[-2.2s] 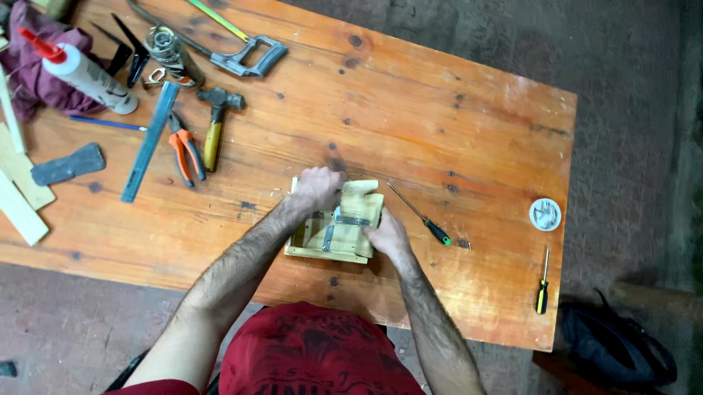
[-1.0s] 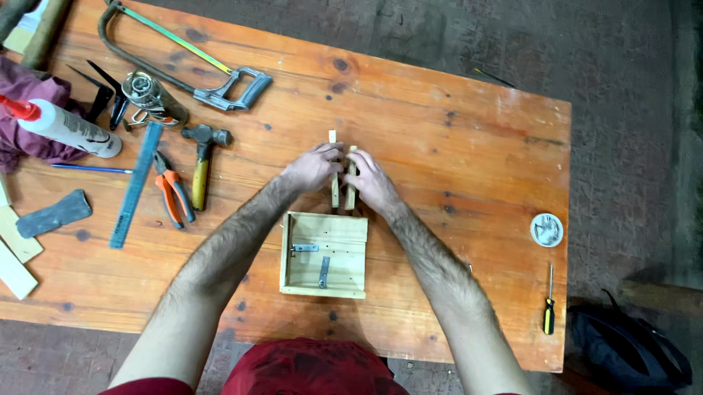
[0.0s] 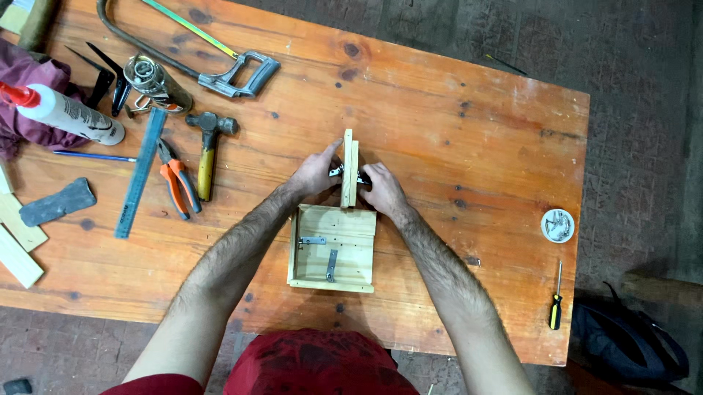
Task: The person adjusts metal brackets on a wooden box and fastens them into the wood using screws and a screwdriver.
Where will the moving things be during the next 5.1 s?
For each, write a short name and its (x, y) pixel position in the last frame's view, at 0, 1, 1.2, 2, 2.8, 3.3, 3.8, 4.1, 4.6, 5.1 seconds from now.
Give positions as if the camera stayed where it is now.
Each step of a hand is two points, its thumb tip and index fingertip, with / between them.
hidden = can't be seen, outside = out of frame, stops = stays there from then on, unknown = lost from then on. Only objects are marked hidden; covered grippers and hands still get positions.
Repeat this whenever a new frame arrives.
short wooden panel with metal bracket: (294, 244) (301, 227) (302, 227) (304, 230) (301, 233) (335, 224) (346, 217) stops
left hand: (341, 182)/(344, 139) (310, 245)/(293, 221) (309, 244)/(296, 222) (308, 255)/(297, 246) (302, 253)/(296, 240) (315, 241)/(323, 227) (334, 221)/(328, 218) (331, 218)/(336, 212) (334, 219)/(345, 209) (334, 218)/(345, 209)
right hand: (360, 191)/(360, 173) (327, 299)/(325, 269) (334, 283)/(335, 257) (337, 249)/(331, 237) (323, 248)/(325, 241) (355, 247)/(357, 238) (342, 251)/(341, 243) stops

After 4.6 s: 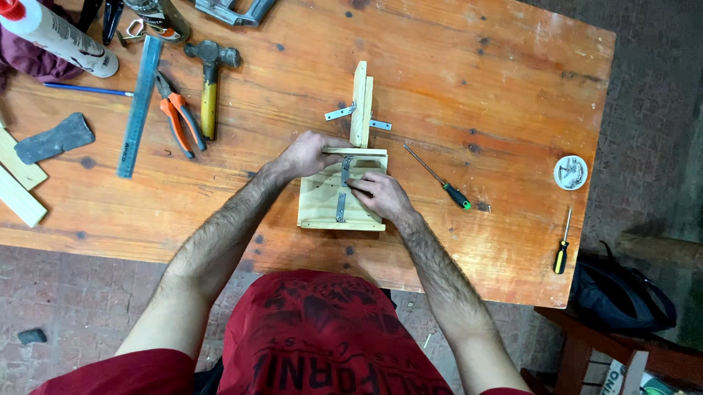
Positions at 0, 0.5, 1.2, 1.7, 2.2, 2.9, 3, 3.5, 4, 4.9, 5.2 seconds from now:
long wooden panel with metal bracket: (343, 226) (343, 226) (343, 226) (346, 231) (314, 207) (302, 191) (302, 190) (305, 188) stops
left hand: (342, 159)/(355, 148) (343, 158)/(354, 148) (306, 163)/(306, 135) (312, 241)/(315, 220) (293, 187)/(281, 163) (315, 191)/(303, 165) (314, 191)/(302, 163) (314, 194)/(304, 165) (313, 193)/(304, 164) (312, 191)/(299, 169) (301, 179)/(294, 158)
right hand: (352, 191)/(345, 184) (351, 189)/(346, 183) (361, 189)/(358, 183) (366, 242)/(369, 221) (319, 221)/(330, 216) (325, 219)/(326, 195) (325, 216)/(326, 193) (328, 214)/(330, 191) (329, 213)/(329, 191) (333, 212)/(331, 192) (359, 210)/(355, 207)

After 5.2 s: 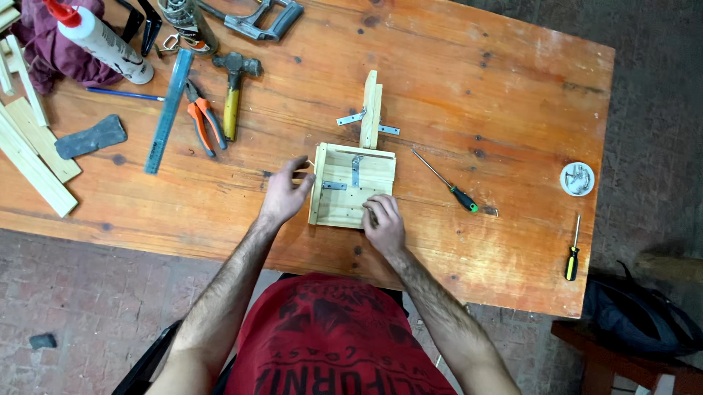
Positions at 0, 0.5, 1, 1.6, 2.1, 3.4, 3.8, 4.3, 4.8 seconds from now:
green and black screwdriver: (449, 185) (449, 185) (449, 185) (449, 185) (449, 185) (445, 188) (447, 189) (446, 208) (443, 205)
small dark screw: hidden hidden hidden hidden (572, 178) (405, 205) (361, 197) (353, 183) (352, 173)
left hand: (312, 176)/(306, 157) (391, 195)/(398, 183) (455, 214)/(456, 204) (531, 211)/(531, 202) (532, 211)/(530, 203) (407, 204)/(403, 201) (369, 198)/(364, 195) (357, 186)/(353, 180) (354, 175)/(354, 170)
right hand: (366, 209)/(363, 205) (425, 221)/(424, 218) (482, 227)/(481, 223) (578, 197)/(582, 193) (570, 181)/(574, 172) (453, 207)/(459, 192) (456, 207)/(461, 195) (449, 211)/(455, 201) (448, 209)/(452, 202)

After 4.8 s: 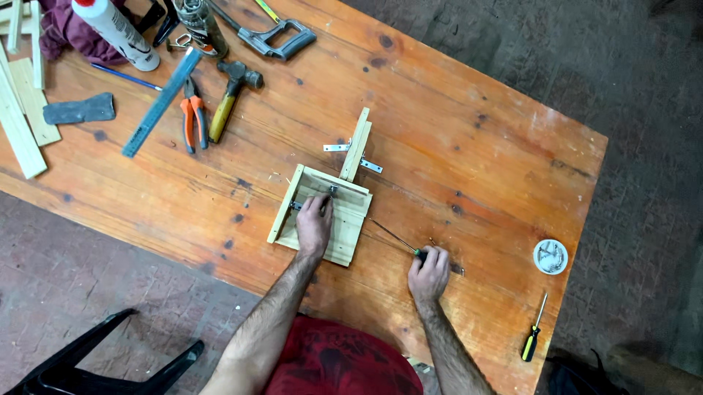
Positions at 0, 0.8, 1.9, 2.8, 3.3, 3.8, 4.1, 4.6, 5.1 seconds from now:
green and black screwdriver: (413, 250) (414, 248) (352, 188) (346, 185) (346, 185) (336, 186) (339, 186) (344, 182) (333, 188)
right hand: (418, 255)/(423, 249) (417, 254)/(425, 246) (369, 191)/(365, 188) (358, 188)/(361, 185) (361, 188)/(364, 184) (352, 178)/(352, 179) (354, 184)/(355, 183) (358, 178)/(356, 174) (360, 185)/(354, 185)

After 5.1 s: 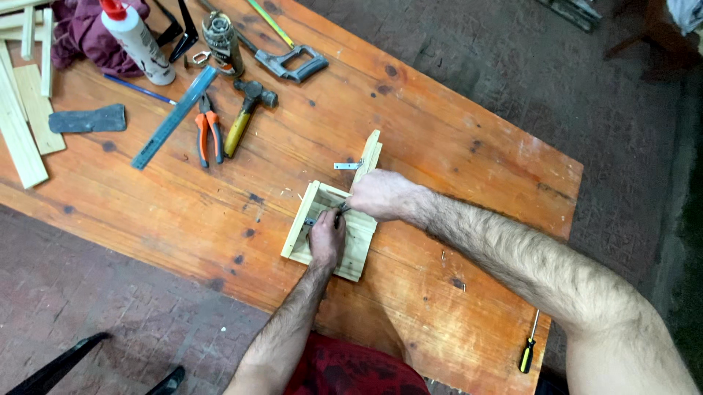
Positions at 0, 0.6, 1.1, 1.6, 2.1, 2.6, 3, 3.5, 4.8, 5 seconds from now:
right hand: (373, 205)/(367, 205) (362, 206)/(361, 199) (357, 197)/(359, 196) (358, 196)/(360, 200) (349, 197)/(352, 207) (355, 194)/(354, 199) (354, 199)/(356, 194) (360, 193)/(352, 191) (359, 200)/(357, 202) (354, 190)/(353, 184)

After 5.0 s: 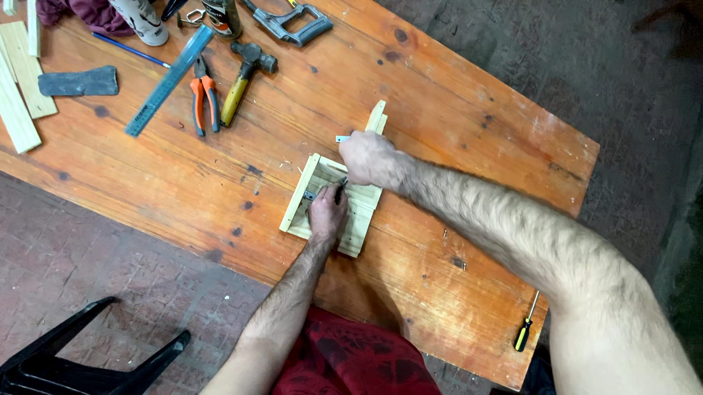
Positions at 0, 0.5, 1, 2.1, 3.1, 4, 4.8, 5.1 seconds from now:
right hand: (355, 169)/(355, 163) (362, 175)/(361, 176) (362, 183)/(357, 181) (355, 182)/(357, 183) (354, 181)/(355, 176) (353, 175)/(355, 181) (348, 181)/(356, 188) (348, 182)/(350, 174)

